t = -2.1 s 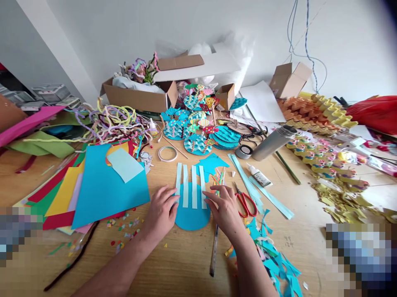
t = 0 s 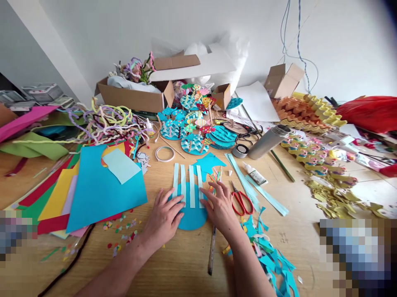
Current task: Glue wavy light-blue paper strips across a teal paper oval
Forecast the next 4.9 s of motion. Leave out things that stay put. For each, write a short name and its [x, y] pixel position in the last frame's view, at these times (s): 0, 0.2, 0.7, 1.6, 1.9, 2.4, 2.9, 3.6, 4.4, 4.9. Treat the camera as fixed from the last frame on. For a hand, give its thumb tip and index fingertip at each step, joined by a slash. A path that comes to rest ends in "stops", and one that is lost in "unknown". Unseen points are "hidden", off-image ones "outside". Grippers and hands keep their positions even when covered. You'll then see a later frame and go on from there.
clear pen with black ends: [212, 247] [212, 247] [212, 247] [212, 247] [212, 247] [212, 247] [212, 247] [212, 247] [227, 254] [201, 205]
left hand: [181, 212]/[188, 206] [181, 212]/[188, 206] [181, 212]/[188, 206] [172, 202]/[178, 198] [173, 202]/[179, 198] [173, 203]/[179, 199] [175, 204]/[180, 198] [173, 203]/[178, 195] [165, 200]/[172, 191] [166, 204]/[175, 197]
right hand: [204, 198]/[200, 190] [203, 199]/[199, 190] [203, 198]/[198, 189] [205, 196]/[202, 188] [204, 197]/[201, 188] [204, 197]/[201, 188] [246, 185]/[241, 180] [245, 193]/[241, 197] [227, 238]/[227, 246] [186, 203]/[189, 205]

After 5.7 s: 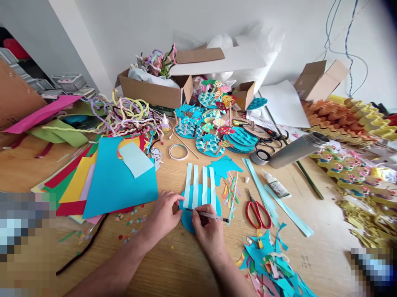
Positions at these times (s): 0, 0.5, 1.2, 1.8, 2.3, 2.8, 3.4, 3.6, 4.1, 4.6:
clear pen with black ends: [208, 214] [207, 214] [206, 214] [208, 215] [231, 213] [220, 217] stops
left hand: [177, 209]/[185, 202] [177, 209]/[185, 202] [177, 209]/[185, 202] [177, 209]/[185, 202] [177, 209]/[185, 202] [188, 218]/[194, 221] [186, 223]/[195, 225] stops
right hand: [194, 211]/[194, 214] [194, 210]/[194, 213] [192, 211]/[194, 214] [194, 211]/[195, 216] [212, 207]/[214, 210] [207, 213]/[206, 216] [205, 212]/[204, 215] [205, 212]/[203, 215] [205, 213]/[204, 217] [207, 214]/[206, 219]

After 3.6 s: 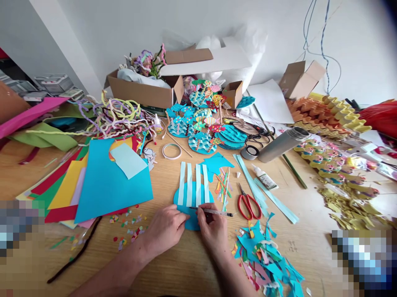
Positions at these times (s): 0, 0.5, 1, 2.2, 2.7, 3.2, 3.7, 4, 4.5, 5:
clear pen with black ends: [212, 211] [211, 211] [213, 212] [221, 211] [220, 211] [236, 215] [234, 212] stops
left hand: [181, 220]/[190, 221] [181, 220]/[190, 221] [182, 219]/[190, 220] [185, 222]/[193, 222] [186, 221]/[194, 221] [186, 222]/[193, 221] [195, 231]/[203, 227] [198, 236]/[207, 225] stops
right hand: [199, 208]/[198, 211] [199, 208]/[198, 212] [201, 209]/[201, 214] [209, 207]/[208, 212] [208, 208]/[208, 214] [220, 208]/[218, 212] stops

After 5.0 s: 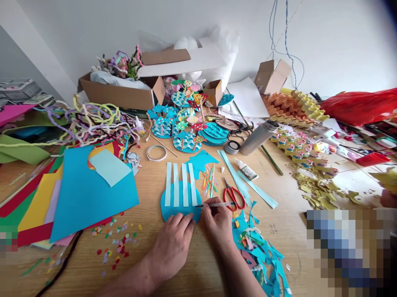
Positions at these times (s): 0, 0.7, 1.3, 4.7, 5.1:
clear pen with black ends: [216, 205] [217, 205] [217, 206] hidden [323, 213]
left hand: [186, 233]/[195, 222] [187, 232]/[196, 222] [188, 233]/[195, 223] outside outside

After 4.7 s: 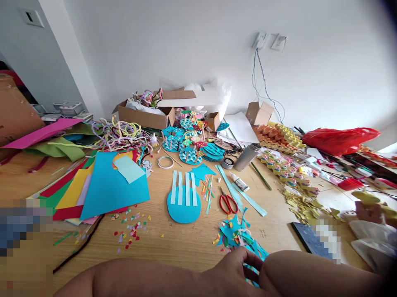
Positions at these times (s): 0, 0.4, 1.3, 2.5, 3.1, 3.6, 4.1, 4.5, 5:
light-blue paper strip: [174, 187] [174, 187] [174, 187] [183, 191] [241, 184] hidden hidden hidden hidden
light-blue paper strip: [181, 188] [181, 188] [181, 188] [184, 176] [241, 184] hidden hidden hidden hidden
light-blue paper strip: [187, 189] [187, 189] [187, 189] [184, 175] [241, 185] hidden hidden hidden hidden
light-blue paper strip: [194, 189] [194, 189] [194, 189] [184, 173] [241, 185] hidden hidden hidden hidden
clear pen with black ends: hidden [278, 193] hidden [224, 191] stops
left hand: outside/[264, 270] [226, 271]/[225, 261] [164, 215]/[176, 213] [160, 223]/[177, 217] [163, 222]/[177, 217] [164, 220]/[178, 217] [169, 224]/[183, 223] [163, 224]/[177, 222] unknown

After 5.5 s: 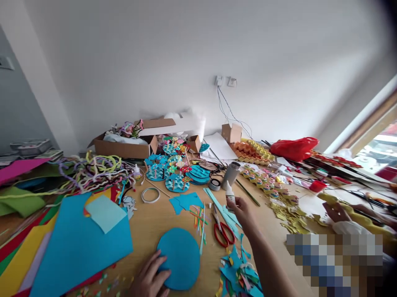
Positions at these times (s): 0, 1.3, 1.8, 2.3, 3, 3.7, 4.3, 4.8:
teal paper oval: [178, 258] [165, 236] [159, 231] [163, 234] [168, 240] [169, 249] [169, 252] [169, 253]
white glue bottle: [230, 196] [191, 214] [194, 216] [200, 230] [199, 234] [189, 238] stops
left hand: [162, 283]/[170, 274] [151, 234]/[150, 220] [150, 228]/[150, 218] [155, 231]/[156, 224] [160, 237]/[164, 228] [165, 238]/[168, 230] [168, 241]/[170, 236] [168, 242]/[170, 236]
right hand: [227, 199]/[226, 202] [188, 214]/[187, 214] [194, 217]/[196, 210] [203, 227]/[200, 228] [192, 235]/[198, 228] [181, 237]/[186, 236] stops

